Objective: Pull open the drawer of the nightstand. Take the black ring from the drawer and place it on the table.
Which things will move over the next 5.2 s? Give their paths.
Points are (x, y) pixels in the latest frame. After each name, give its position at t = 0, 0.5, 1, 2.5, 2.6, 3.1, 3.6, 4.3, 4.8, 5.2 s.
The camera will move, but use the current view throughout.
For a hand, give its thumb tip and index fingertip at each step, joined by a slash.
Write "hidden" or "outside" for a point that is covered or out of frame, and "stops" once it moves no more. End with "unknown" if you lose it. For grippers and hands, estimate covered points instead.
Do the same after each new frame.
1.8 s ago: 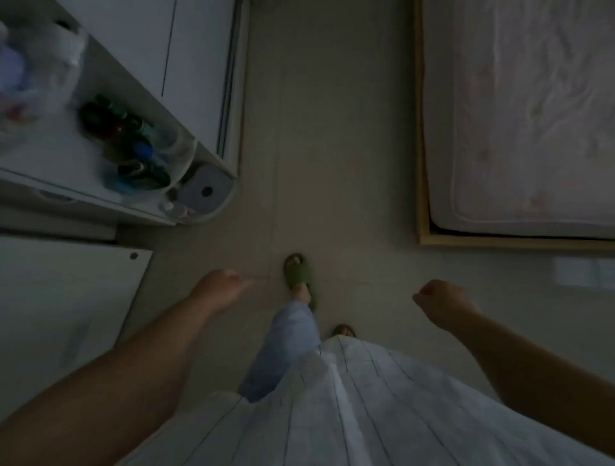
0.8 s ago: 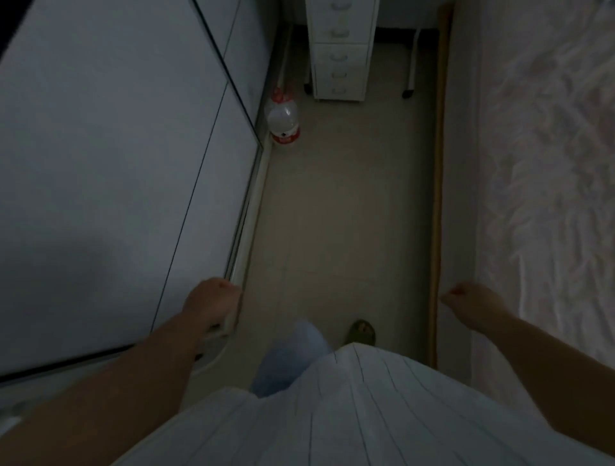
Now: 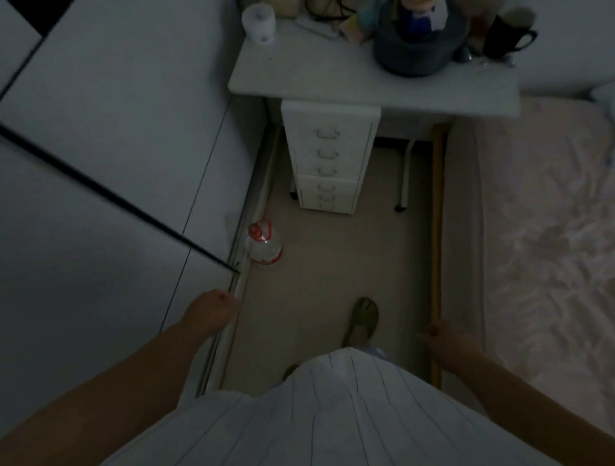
white drawer with metal handle: (329, 131) (329, 131) (329, 131) (328, 132) (327, 135) (325, 157) stops
black elastic ring: hidden hidden hidden hidden hidden (313, 164) (313, 164) (315, 165) (320, 165) (309, 88)
left hand: (236, 298)/(231, 301) (284, 190)/(282, 210) (284, 114)/(284, 131) (312, 126)/(320, 128) (310, 134)/(321, 134) (303, 162)/(313, 175) (300, 169)/(313, 178) (293, 167)/(302, 169) stops
right hand: (422, 335)/(425, 343) (428, 194)/(430, 199) (384, 92)/(383, 101) (349, 99)/(339, 85) (349, 99)/(339, 86) (351, 108)/(342, 91) (345, 113)/(342, 94) (319, 162)/(317, 161) (324, 163)/(325, 164) (312, 87)/(313, 87)

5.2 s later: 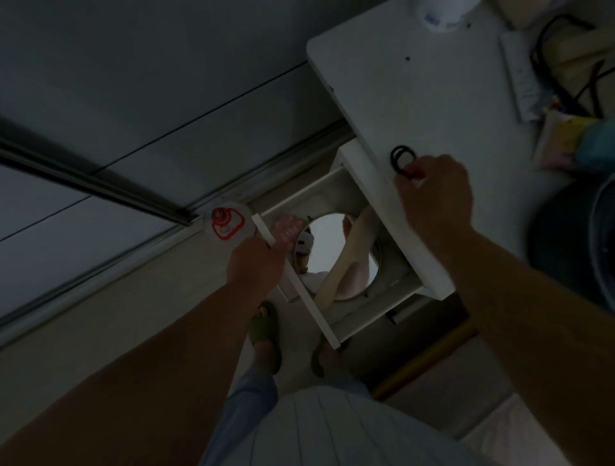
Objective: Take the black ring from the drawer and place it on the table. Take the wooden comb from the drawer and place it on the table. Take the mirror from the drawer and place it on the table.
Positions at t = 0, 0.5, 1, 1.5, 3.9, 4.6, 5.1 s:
black elastic ring: (405, 160) (417, 128) (403, 105) stops
light wooden comb: (348, 257) (348, 257) (348, 257) (348, 257) (434, 145) (436, 125) (441, 122)
right hand: (402, 171)/(407, 168) (414, 137)/(419, 136) (401, 115)/(399, 115) (357, 231)/(356, 237) (436, 149)/(445, 145) (433, 133)/(442, 126) (442, 131)/(448, 133)

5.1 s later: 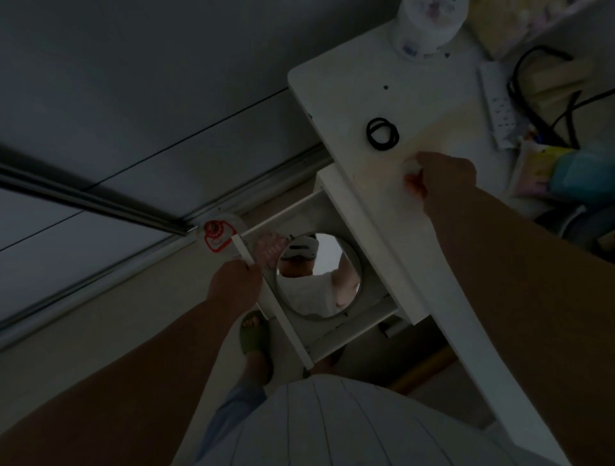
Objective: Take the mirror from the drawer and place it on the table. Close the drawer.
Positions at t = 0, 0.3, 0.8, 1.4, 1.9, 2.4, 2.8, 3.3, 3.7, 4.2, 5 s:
round metal-rimmed mirror: (318, 275) (318, 275) (318, 275) (325, 272) (315, 276) (348, 251) (421, 228) (449, 225) (451, 218) (444, 218) (444, 218)
left hand: (253, 262)/(255, 280) (255, 267)/(264, 285) (300, 253)/(300, 260) (292, 252)/(291, 255) (273, 252)/(280, 254) (296, 224)/(314, 230) (376, 208)/(380, 222) (401, 208)/(404, 208) (401, 197)/(423, 205) (380, 212)/(385, 201) (262, 259)/(271, 262)
right hand: (416, 158)/(420, 161) (368, 255)/(367, 258) (316, 281)/(313, 288) (340, 280)/(340, 284) (343, 283)/(342, 287) (388, 264)/(392, 277) (453, 240)/(457, 241) (461, 248)/(475, 257) (464, 245)/(485, 240) (466, 263)/(482, 250) (312, 370)/(300, 361)

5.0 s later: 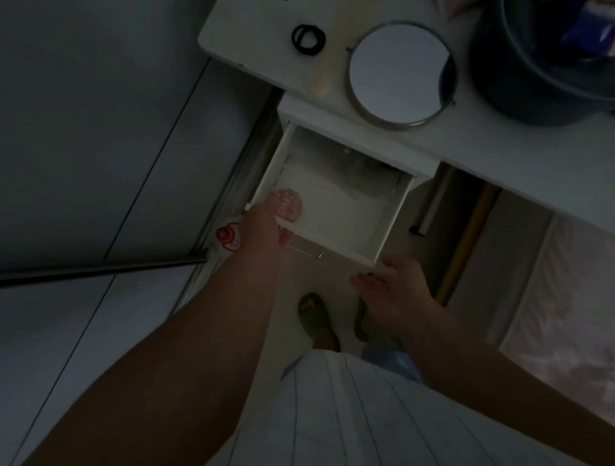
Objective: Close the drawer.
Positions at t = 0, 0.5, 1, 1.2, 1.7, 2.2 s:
white drawer with metal handle: (332, 195) (332, 193) (344, 170) (350, 157) (353, 150) (353, 149)
left hand: (280, 202)/(289, 201) (283, 204)/(288, 197) (298, 149)/(310, 147) (304, 129)/(321, 127) (310, 112)/(328, 112) (316, 119)/(331, 130)
right hand: (375, 258)/(362, 265) (374, 243)/(354, 236) (405, 188)/(379, 185) (413, 166)/(392, 168) (415, 156)/(397, 156) (413, 164)/(398, 158)

